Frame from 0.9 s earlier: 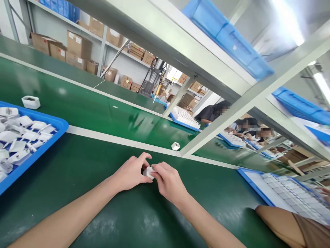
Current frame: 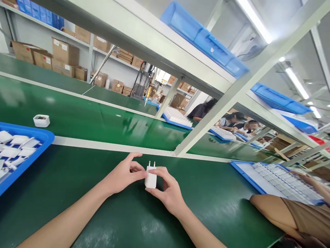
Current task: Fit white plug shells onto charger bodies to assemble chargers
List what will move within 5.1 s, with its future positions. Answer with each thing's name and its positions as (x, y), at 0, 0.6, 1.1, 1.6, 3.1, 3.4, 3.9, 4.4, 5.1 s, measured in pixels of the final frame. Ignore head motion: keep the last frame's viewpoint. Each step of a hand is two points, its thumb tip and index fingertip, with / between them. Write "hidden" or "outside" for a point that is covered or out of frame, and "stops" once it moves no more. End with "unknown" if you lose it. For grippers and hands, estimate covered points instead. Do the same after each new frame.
white charger body: (151, 181) (218, 175) hidden hidden hidden hidden hidden hidden hidden
white two-pin plug shell: (152, 169) (224, 172) hidden hidden hidden hidden hidden hidden hidden
white charger body: (151, 143) (151, 143) (150, 157) (150, 173) hidden (123, 175) (124, 177) (137, 187) (134, 187)
white two-pin plug shell: hidden hidden hidden hidden (143, 159) (127, 170) (138, 163) (153, 167) (140, 181)
white charger body: (41, 121) (66, 119) (80, 118) (117, 150) hidden hidden hidden (101, 181) (101, 181)
left hand: (147, 172)/(142, 157) (141, 160)/(140, 161) (90, 126)/(85, 121) (117, 151)/(118, 143) (148, 172)/(145, 156) (129, 178)/(126, 161) (129, 182)/(130, 162) (143, 197)/(141, 172) (140, 194)/(138, 184)
right hand: (146, 188)/(148, 174) (220, 180)/(222, 172) (189, 136)/(192, 144) (142, 177)/(138, 167) (146, 161)/(142, 157) (139, 163)/(136, 162) (140, 161)/(135, 161) (155, 165)/(155, 159) (139, 181)/(139, 180)

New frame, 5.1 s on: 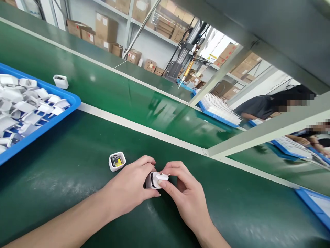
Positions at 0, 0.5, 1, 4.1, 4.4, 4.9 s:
white charger body: (152, 181) (157, 181) (158, 181) hidden hidden (260, 188)
white two-pin plug shell: (161, 179) (174, 180) (175, 184) hidden hidden (271, 189)
white charger body: (117, 161) (117, 161) (117, 161) (136, 172) (145, 190) (143, 179)
white two-pin plug shell: hidden hidden hidden hidden (162, 154) (150, 170)
left hand: (157, 191)/(156, 179) (157, 191)/(155, 181) (157, 190)/(155, 179) (34, 95)/(28, 82) (161, 159)/(159, 152) (148, 185)/(144, 177)
right hand: (160, 178)/(160, 176) (171, 171)/(171, 167) (166, 184)/(168, 181) (135, 175)/(133, 154) (159, 167)/(156, 153) (147, 172)/(149, 172)

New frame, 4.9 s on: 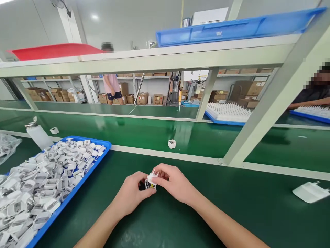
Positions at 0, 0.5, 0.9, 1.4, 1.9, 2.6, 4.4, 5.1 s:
white charger body: (150, 185) (150, 184) (149, 184) (150, 184) (151, 185) (153, 188) hidden (319, 212)
white two-pin plug shell: (153, 176) (154, 173) (151, 179) (151, 178) (151, 180) (154, 186) hidden hidden
white charger body: (172, 143) (172, 143) (172, 143) (172, 143) (172, 143) (172, 143) (158, 176) (161, 178)
left hand: (155, 189)/(153, 186) (158, 191)/(146, 186) (156, 186)/(146, 184) (155, 187)/(144, 184) (154, 187)/(144, 184) (157, 191)/(150, 185) unknown
right hand: (151, 178)/(153, 178) (151, 171)/(154, 174) (149, 178)/(151, 181) (150, 176)/(151, 179) (150, 177)/(151, 183) (159, 184)/(160, 186) (158, 179)/(155, 174) (173, 162)/(172, 162)

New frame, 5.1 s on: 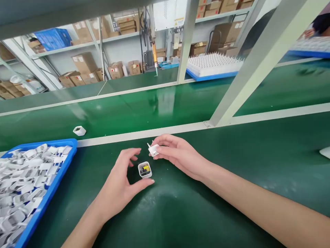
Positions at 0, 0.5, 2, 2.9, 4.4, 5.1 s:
white charger body: (145, 169) (146, 175) (160, 170) (166, 167) hidden outside
white two-pin plug shell: (154, 149) (150, 169) (161, 165) (160, 165) hidden hidden
white charger body: (79, 130) (79, 130) (79, 130) (79, 130) (155, 112) (155, 195)
left hand: (149, 173)/(143, 152) (148, 178)/(143, 174) (149, 177)/(142, 175) (149, 176)/(141, 175) (79, 166)/(80, 158) (125, 158)/(124, 152)
right hand: (154, 149)/(154, 146) (144, 173)/(138, 167) (142, 170)/(141, 170) (143, 168)/(145, 173) (148, 108)/(154, 110) (157, 173)/(151, 158)

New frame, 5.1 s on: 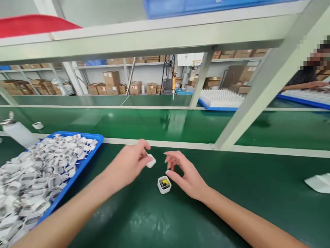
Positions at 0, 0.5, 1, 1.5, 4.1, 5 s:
white charger body: (164, 185) (166, 182) (164, 174) (160, 173) hidden hidden
white two-pin plug shell: (150, 161) (163, 168) (166, 169) (163, 169) hidden hidden
left hand: (146, 154)/(145, 150) (166, 186)/(164, 180) (166, 178)/(165, 176) (165, 176)/(163, 176) (101, 125)/(99, 122) (67, 172)/(74, 168)
right hand: (168, 169)/(164, 158) (165, 169)/(165, 165) (164, 169)/(163, 168) (162, 170)/(161, 169) (171, 167)/(169, 151) (170, 177)/(169, 162)

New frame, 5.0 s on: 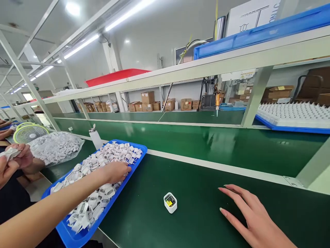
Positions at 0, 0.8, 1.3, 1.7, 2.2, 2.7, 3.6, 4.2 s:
white charger body: (170, 203) (170, 203) (170, 203) (170, 203) (170, 203) (169, 206) (175, 217) (169, 220)
white two-pin plug shell: hidden (233, 220) (232, 196) (207, 187) (178, 176) (170, 190) (173, 186) (169, 210)
left hand: (123, 174)/(127, 173) (210, 211)/(208, 212) (153, 178)/(157, 202) (102, 175)/(112, 183) (119, 183)/(119, 193) (170, 210)/(170, 200) (178, 222)/(174, 209) (175, 217)/(166, 221)
right hand: (224, 207)/(220, 189) (231, 208)/(220, 209) (235, 190)/(233, 183) unknown

